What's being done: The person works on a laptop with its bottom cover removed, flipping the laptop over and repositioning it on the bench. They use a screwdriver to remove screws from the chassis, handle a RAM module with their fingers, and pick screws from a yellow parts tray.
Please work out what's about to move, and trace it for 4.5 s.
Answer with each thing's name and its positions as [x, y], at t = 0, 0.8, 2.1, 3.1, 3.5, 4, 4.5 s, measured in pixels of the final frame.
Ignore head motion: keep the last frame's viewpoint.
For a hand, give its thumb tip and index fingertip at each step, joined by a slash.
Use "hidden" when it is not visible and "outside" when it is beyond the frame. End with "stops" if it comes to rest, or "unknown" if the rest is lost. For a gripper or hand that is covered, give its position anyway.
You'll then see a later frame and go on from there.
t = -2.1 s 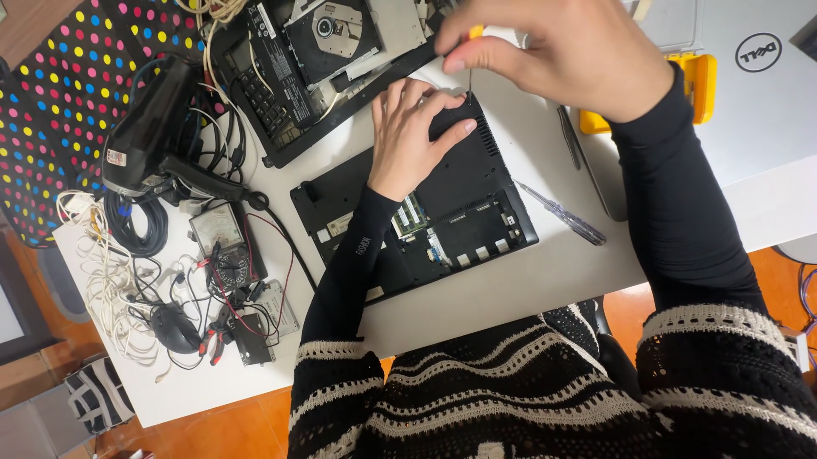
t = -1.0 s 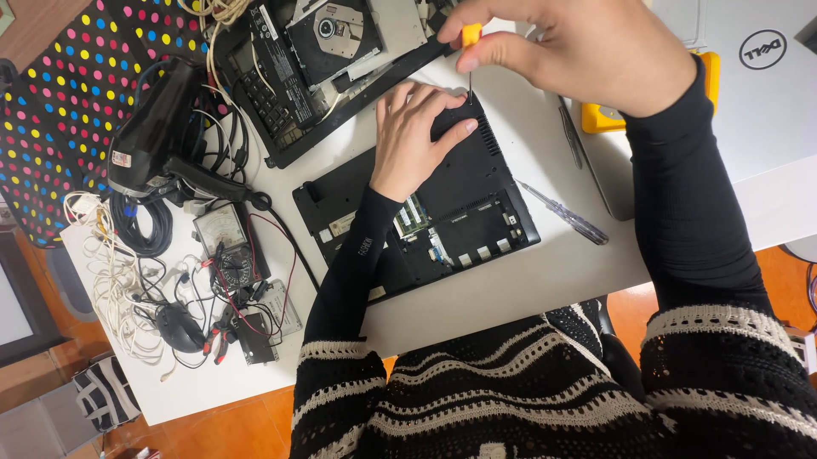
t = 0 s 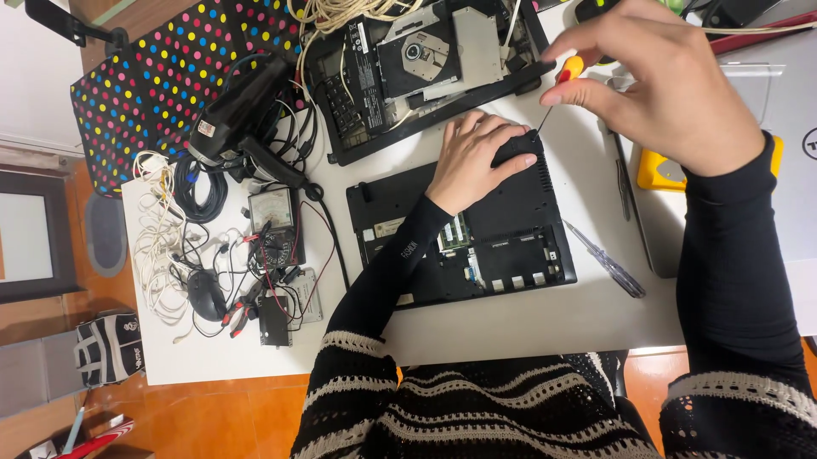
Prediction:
yellow and red screwdriver: [564, 79] [564, 89] [564, 96] [556, 99] [552, 92] [549, 94] [584, 66]
right hand: [551, 104]/[560, 73] [549, 104]/[549, 77] [559, 114]/[554, 79] [550, 113]/[551, 84] [547, 110]/[544, 74] [543, 111]/[551, 85] [589, 79]/[601, 60]

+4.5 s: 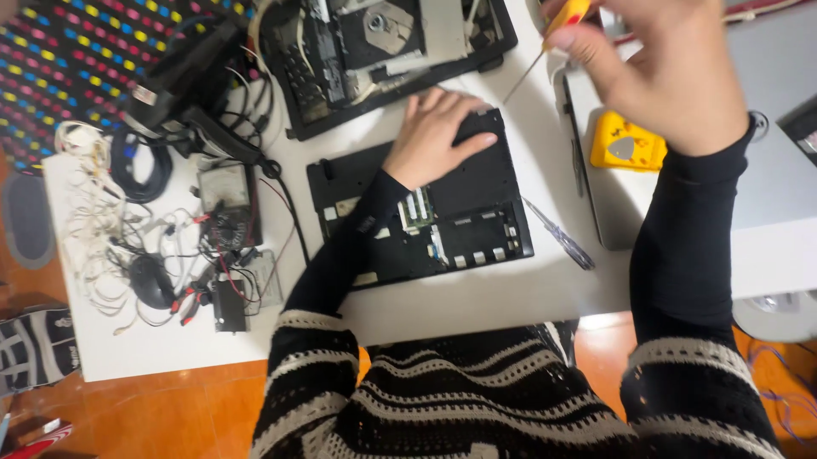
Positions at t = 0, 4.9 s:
black laptop with exposed RAM: [420, 201] [437, 192]
left hand: [490, 143]/[480, 110] [420, 146]/[408, 140]

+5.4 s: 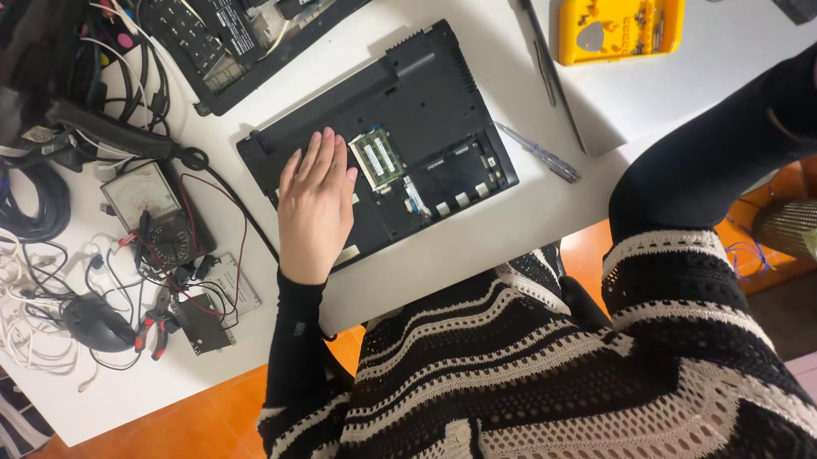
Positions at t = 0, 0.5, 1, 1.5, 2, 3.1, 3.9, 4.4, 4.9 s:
yellow and red screwdriver: hidden hidden [551, 172] [571, 159] [559, 149] [587, 107] [758, 130] [773, 185] [760, 198]
black laptop with exposed RAM: [378, 150] [377, 152] [376, 158] [371, 164] [372, 168] stops
left hand: [354, 172]/[338, 143] [331, 204]/[312, 168] [301, 249]/[254, 220] [300, 249]/[263, 219] [299, 252]/[265, 222] [307, 255]/[273, 226] [305, 252]/[271, 223] stops

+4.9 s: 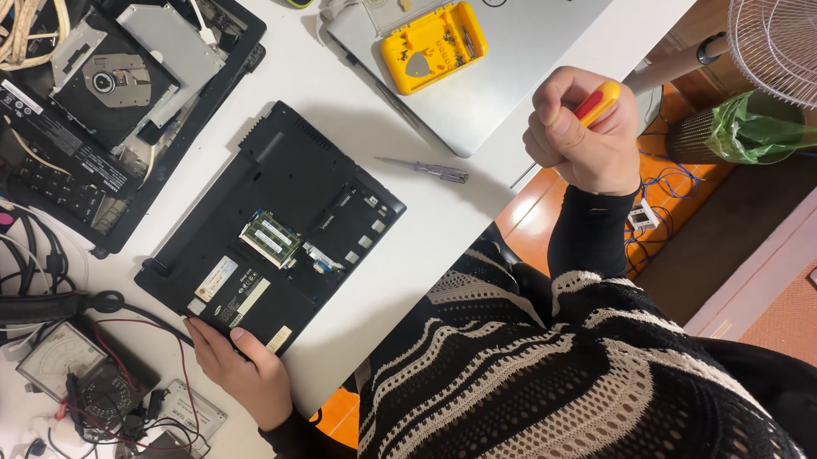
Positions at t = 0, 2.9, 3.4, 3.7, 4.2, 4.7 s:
yellow and red screwdriver: [571, 130] hidden [482, 5] outside outside outside
left hand: [235, 332]/[193, 318] [236, 345]/[187, 340] unknown

